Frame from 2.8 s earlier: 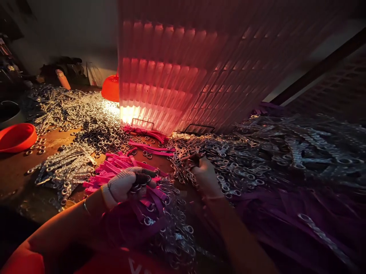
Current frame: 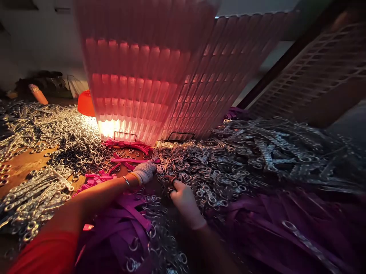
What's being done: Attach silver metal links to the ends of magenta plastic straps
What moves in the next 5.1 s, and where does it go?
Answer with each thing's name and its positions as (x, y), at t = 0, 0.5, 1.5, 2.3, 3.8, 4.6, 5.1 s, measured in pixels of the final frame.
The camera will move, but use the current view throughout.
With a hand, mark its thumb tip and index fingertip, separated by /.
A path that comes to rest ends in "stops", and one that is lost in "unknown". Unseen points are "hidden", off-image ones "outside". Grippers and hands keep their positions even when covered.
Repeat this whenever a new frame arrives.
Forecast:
magenta plastic strap: (130, 161) (108, 226) (100, 240) (104, 246) hidden hidden hidden
left hand: (158, 172)/(156, 171) (139, 188)/(137, 194) (136, 202)/(136, 208) (130, 216)/(135, 220) (129, 206)/(134, 203) (117, 231)/(114, 239) (127, 225)/(127, 223)
right hand: (175, 190)/(167, 187) (155, 195)/(149, 194) (153, 208)/(145, 207) (139, 210)/(137, 208) (168, 200)/(156, 187) (131, 226)/(119, 202) (140, 230)/(137, 229)

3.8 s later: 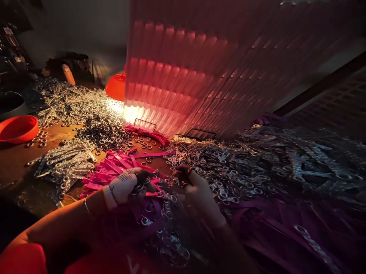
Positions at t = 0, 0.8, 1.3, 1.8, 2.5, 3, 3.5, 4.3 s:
bunch of magenta plastic straps: (116, 175) (116, 175) (116, 175) (116, 175) (116, 175) (116, 175) (116, 175) (120, 197)
magenta plastic strap: (153, 155) (153, 155) (153, 155) hidden hidden (129, 192) (133, 213) hidden
left hand: (150, 176)/(153, 176) (142, 190)/(137, 196) (151, 187)/(151, 187) (176, 151)/(173, 149) (176, 154)/(173, 154) (177, 172)/(168, 180) (163, 202)/(165, 207) (129, 191)/(131, 196)
right hand: (182, 182)/(173, 170) (150, 191)/(143, 171) (157, 196)/(154, 195) (185, 186)/(178, 180) (198, 184)/(190, 169) (185, 189)/(178, 187) (184, 210)/(173, 201) (188, 226)/(178, 221)

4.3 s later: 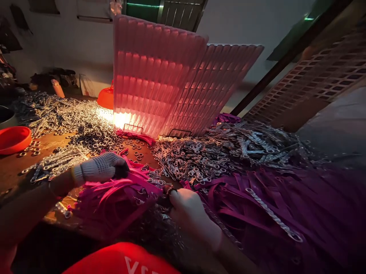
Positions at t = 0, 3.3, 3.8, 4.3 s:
left hand: (126, 175)/(128, 180) (116, 138)/(117, 137) unknown
right hand: (173, 199)/(166, 198) (127, 156)/(125, 156) (130, 167)/(139, 169) (127, 178)/(136, 178)

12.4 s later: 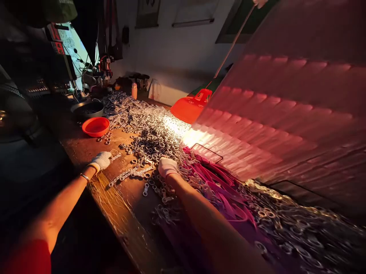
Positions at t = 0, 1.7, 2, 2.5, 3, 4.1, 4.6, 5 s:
bunch of magenta plastic straps: (220, 202) (220, 202) (236, 251) (210, 212) (218, 201) (229, 212) stops
few long silver metal links: (130, 174) outside outside outside stops
left hand: (112, 161)/(113, 160) outside outside (177, 237)/(180, 236) (170, 198)/(173, 200) outside outside outside
right hand: (156, 163)/(160, 159) outside outside outside (228, 258)/(220, 254) outside/(199, 265) outside/(222, 264) outside

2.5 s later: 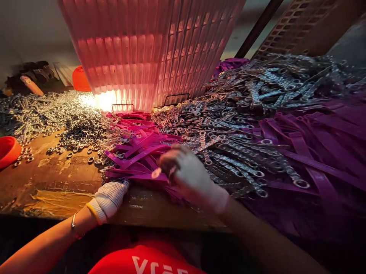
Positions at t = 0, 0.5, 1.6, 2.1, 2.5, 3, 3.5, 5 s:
bunch of magenta plastic straps: (143, 152) (142, 142) stops
handful of silver metal rings: hidden hidden (138, 209) (142, 198) (143, 200) (143, 198) (149, 191) (145, 194)
left hand: (123, 186)/(129, 183) (110, 166)/(115, 165) (144, 189)/(148, 195) (147, 184)/(151, 191) (150, 190)/(153, 193) (148, 188)/(153, 192) (150, 194)/(150, 181) (145, 190)/(149, 182)
right hand: (161, 172)/(154, 172) (156, 169)/(154, 171) (149, 200)/(136, 189) (152, 186)/(146, 176) (156, 188)/(152, 177) (153, 191)/(152, 179) (155, 184)/(154, 179) (148, 195)/(141, 184)

